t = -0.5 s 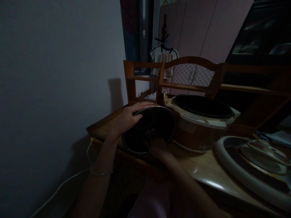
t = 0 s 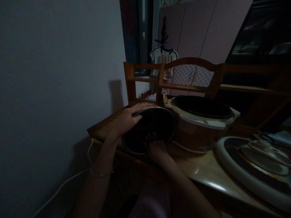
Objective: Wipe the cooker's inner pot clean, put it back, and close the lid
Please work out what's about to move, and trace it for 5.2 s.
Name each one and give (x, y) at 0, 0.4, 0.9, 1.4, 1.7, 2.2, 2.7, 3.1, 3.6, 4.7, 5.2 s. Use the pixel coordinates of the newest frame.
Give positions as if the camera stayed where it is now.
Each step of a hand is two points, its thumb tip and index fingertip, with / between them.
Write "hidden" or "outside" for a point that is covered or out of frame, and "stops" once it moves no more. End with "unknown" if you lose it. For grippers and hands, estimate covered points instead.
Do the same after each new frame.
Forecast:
right hand: (145, 144)/(147, 144) (146, 149)/(148, 152) (148, 147)/(148, 139) (146, 144)/(146, 137) (147, 147)/(147, 140) (148, 133)/(153, 123) (144, 142)/(144, 137) (149, 142)/(148, 135) (150, 141)/(151, 133) (153, 126)/(154, 116) (151, 131)/(156, 120)

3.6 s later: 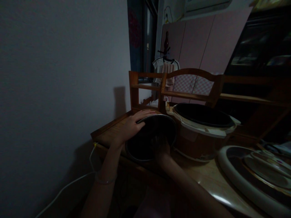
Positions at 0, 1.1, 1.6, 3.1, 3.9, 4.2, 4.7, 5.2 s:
white wipe: hidden hidden hidden (157, 149) (165, 126) (166, 130) (161, 144) (158, 146)
right hand: (152, 147)/(153, 139) (155, 133)/(156, 122) (153, 138)/(158, 127) (152, 163)/(155, 149) (170, 136)/(161, 125) (167, 141)/(162, 131) (155, 153)/(154, 144) (161, 155)/(155, 144)

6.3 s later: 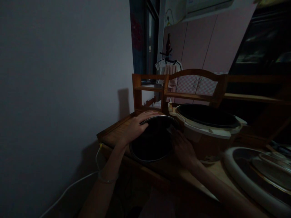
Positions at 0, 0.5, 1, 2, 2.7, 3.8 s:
white wipe: (171, 130) (168, 139) (165, 140) (164, 141) (164, 142) (187, 161)
right hand: (174, 144)/(169, 136) (165, 152)/(166, 141) (166, 151)/(163, 139) (175, 151)/(165, 140) (172, 150)/(164, 142) (198, 162)/(194, 161)

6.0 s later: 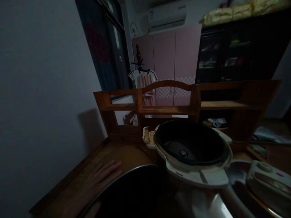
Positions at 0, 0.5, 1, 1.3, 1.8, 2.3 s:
dark inner cooker pot: (127, 191) (125, 185) (121, 196) (120, 200) (115, 186) (114, 176)
white wipe: hidden hidden hidden outside (126, 155) hidden
left hand: (105, 191)/(117, 171) (104, 193)/(117, 170) (99, 194)/(101, 168) (100, 190)/(104, 163) (95, 170)/(101, 150) (91, 163)/(99, 143)

